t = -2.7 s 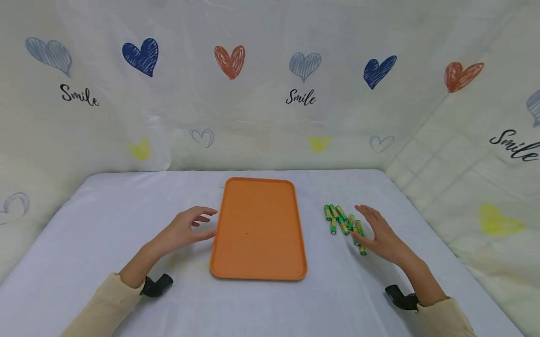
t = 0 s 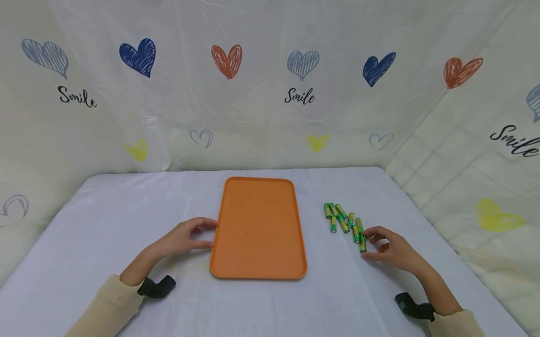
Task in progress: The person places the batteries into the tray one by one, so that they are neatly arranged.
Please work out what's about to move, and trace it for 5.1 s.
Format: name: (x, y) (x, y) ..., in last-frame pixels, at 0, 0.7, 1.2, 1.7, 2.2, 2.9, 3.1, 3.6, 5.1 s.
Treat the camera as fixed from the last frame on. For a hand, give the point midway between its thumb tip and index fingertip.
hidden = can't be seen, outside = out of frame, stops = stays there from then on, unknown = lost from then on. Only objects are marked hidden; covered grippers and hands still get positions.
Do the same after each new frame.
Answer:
green and yellow battery: (363, 243) (363, 244) (363, 243) (360, 242) (355, 238) (339, 236) (334, 235) (317, 236) (268, 232)
right hand: (370, 246) (370, 247) (370, 246) (369, 243) (364, 239) (347, 238) (342, 238) (325, 237) (276, 234)

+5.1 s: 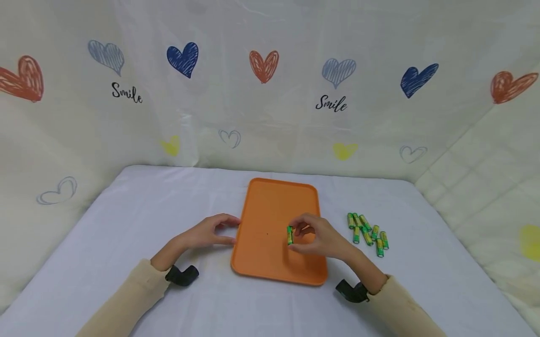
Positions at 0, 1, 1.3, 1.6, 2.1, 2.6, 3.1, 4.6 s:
green and yellow battery: (290, 236) (268, 233) (263, 231) (258, 230) (251, 227) (245, 229) stops
right hand: (298, 239) (275, 236) (269, 235) (265, 233) (259, 230) (251, 232) (248, 231) (264, 225)

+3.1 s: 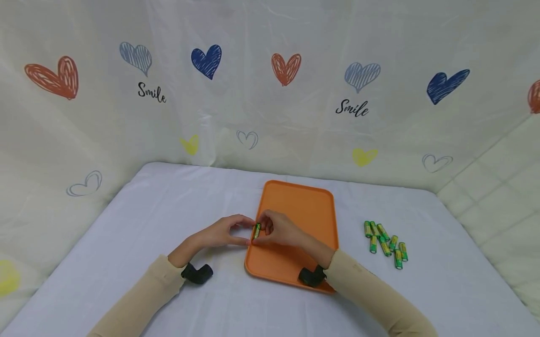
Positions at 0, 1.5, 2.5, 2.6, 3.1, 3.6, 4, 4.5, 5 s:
right hand: (263, 234) (279, 229) (321, 226) (325, 227) (349, 231) (382, 233) (401, 236) (415, 244) (413, 250)

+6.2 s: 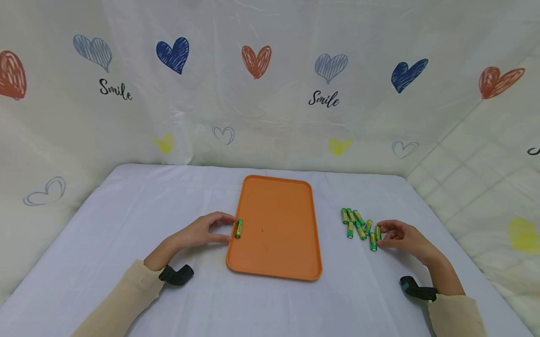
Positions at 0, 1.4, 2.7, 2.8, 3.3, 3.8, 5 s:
green and yellow battery: (378, 233) (376, 222) (346, 220) (343, 220) (329, 221) (315, 216) (279, 208)
right hand: (386, 235) (385, 222) (355, 223) (353, 223) (337, 223) (324, 218) (288, 210)

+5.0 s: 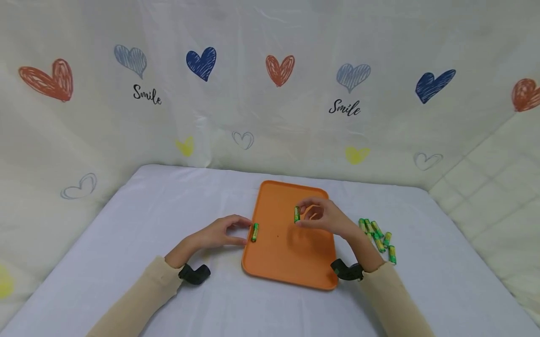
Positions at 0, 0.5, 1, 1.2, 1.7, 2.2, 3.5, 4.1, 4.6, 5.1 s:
green and yellow battery: (297, 214) (283, 217) (271, 219) (267, 222) (262, 229) (260, 231) stops
right hand: (305, 217) (290, 219) (278, 222) (274, 225) (268, 231) (266, 233) (266, 234) (266, 235) (269, 231) (277, 228)

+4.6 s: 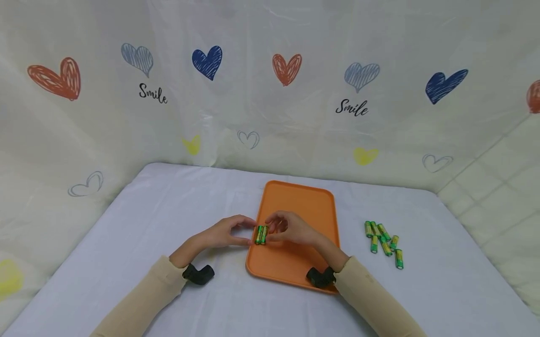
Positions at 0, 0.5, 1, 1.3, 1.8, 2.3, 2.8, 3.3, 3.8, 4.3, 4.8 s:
right hand: (274, 232) (282, 229) (292, 227) (302, 225) (316, 225) (333, 225) (352, 228) (372, 233) (396, 237) (410, 246) (410, 256)

